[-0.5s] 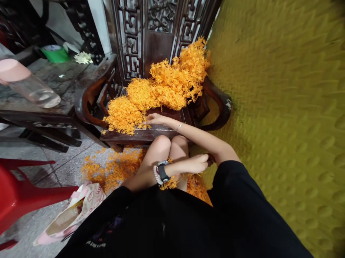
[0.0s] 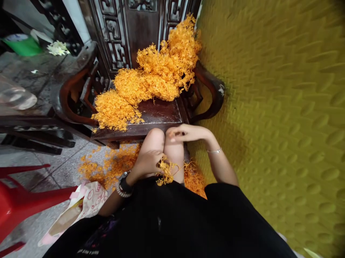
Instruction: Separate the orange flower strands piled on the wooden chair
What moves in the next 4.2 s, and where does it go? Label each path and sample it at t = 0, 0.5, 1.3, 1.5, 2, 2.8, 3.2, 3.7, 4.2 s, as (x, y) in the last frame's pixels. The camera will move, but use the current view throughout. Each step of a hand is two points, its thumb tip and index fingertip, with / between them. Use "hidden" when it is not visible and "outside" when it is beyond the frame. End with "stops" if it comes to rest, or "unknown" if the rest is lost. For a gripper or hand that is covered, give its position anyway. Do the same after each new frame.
orange flower sprig: (166, 171) (165, 180) (217, 128) (203, 132) (175, 132) (166, 140) (162, 140) (162, 113) (162, 101)
left hand: (167, 169)/(166, 160) (161, 158)/(165, 157) (194, 198)/(203, 185) (203, 198)/(205, 191) (171, 136)/(165, 111) (127, 115)/(126, 122) (118, 108)/(125, 114) (167, 135)/(168, 138) (152, 128)/(156, 137)
right hand: (174, 143)/(171, 142) (168, 184)/(174, 178) (225, 129)/(217, 134) (211, 128)/(206, 133) (182, 126)/(181, 126) (171, 139)/(170, 144) (163, 138)/(169, 144) (173, 108)/(171, 115) (171, 85)/(165, 88)

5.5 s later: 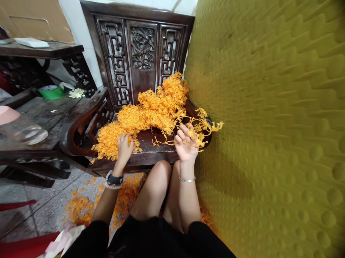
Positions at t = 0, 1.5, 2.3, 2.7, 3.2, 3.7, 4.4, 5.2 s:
orange flower sprig: (193, 130) (159, 147) (159, 150) (159, 150) (158, 153) (154, 143) (160, 139) (168, 134)
left hand: (132, 139)/(132, 133) (154, 148)/(151, 143) (139, 140)/(151, 147) (157, 157)/(159, 157) (146, 152)/(148, 171) (141, 160)/(145, 176) (125, 163)/(125, 178) (134, 141)/(126, 137)
right hand: (191, 128)/(191, 127) (164, 152)/(162, 152) (165, 153)/(159, 150) (170, 151)/(164, 151) (161, 132)/(175, 142) (157, 121)/(169, 127) unknown

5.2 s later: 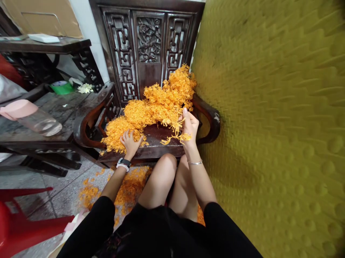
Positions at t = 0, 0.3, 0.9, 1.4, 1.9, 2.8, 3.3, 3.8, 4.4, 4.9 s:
orange flower sprig: (177, 128) (167, 129) (160, 135) (188, 115) (183, 129) (171, 129) (172, 132) (155, 128) (174, 128) (172, 136)
left hand: (141, 136)/(134, 132) (144, 133)/(138, 112) (144, 136)/(152, 137) (139, 152)/(145, 158) (141, 140)/(137, 136) (164, 135)/(162, 130) (163, 150)/(164, 160) (151, 149)/(149, 162) (136, 138)/(135, 135) (141, 129)/(146, 126)
right hand: (186, 108)/(181, 121) (173, 110)/(175, 124) (167, 116)/(173, 129) (188, 102)/(192, 113) (183, 109)/(188, 122) (179, 117)/(181, 131) (179, 115)/(181, 122) (163, 115)/(163, 120) (175, 115)/(177, 126) (171, 131)/(175, 134)

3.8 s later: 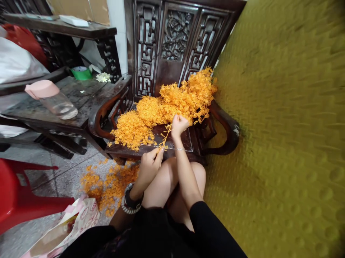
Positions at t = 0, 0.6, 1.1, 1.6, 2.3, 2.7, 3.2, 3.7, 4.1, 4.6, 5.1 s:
orange flower sprig: (169, 130) (189, 134) (188, 143) (184, 148) (171, 169) (177, 202) (191, 173) (198, 171) (197, 169) (197, 166) (201, 184)
left hand: (164, 153)/(160, 166) (147, 136)/(145, 133) (155, 130)/(160, 127) (172, 145)/(174, 150) (162, 139)/(156, 150) unknown
right hand: (178, 117)/(179, 123) (192, 120)/(192, 133) (187, 137)/(191, 141) (187, 141)/(187, 152) (166, 164)/(175, 171) (185, 171)/(189, 184) (197, 164)/(200, 178) (204, 160)/(207, 173) (206, 159)/(207, 172) (202, 153)/(206, 168) (204, 170)/(207, 178)

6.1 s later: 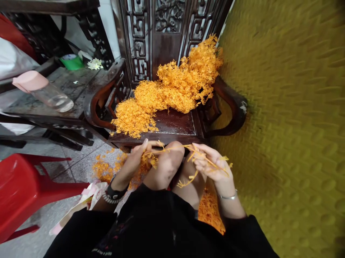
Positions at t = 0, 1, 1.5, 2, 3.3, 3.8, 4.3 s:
orange flower sprig: (191, 159) (161, 141) (175, 118) (196, 115) (216, 194) hidden hidden
small orange flower tuft: hidden hidden (175, 144) (167, 134) hidden hidden hidden
left hand: (148, 139)/(148, 156) (157, 144)/(153, 160) (180, 131)/(177, 145) (164, 126)/(169, 128) (149, 138)/(153, 137) unknown
right hand: (203, 155)/(195, 147) (157, 126)/(161, 140) (184, 95)/(182, 105) (194, 89)/(196, 103) (208, 193)/(210, 203) (156, 167)/(156, 166) (156, 157)/(158, 146)

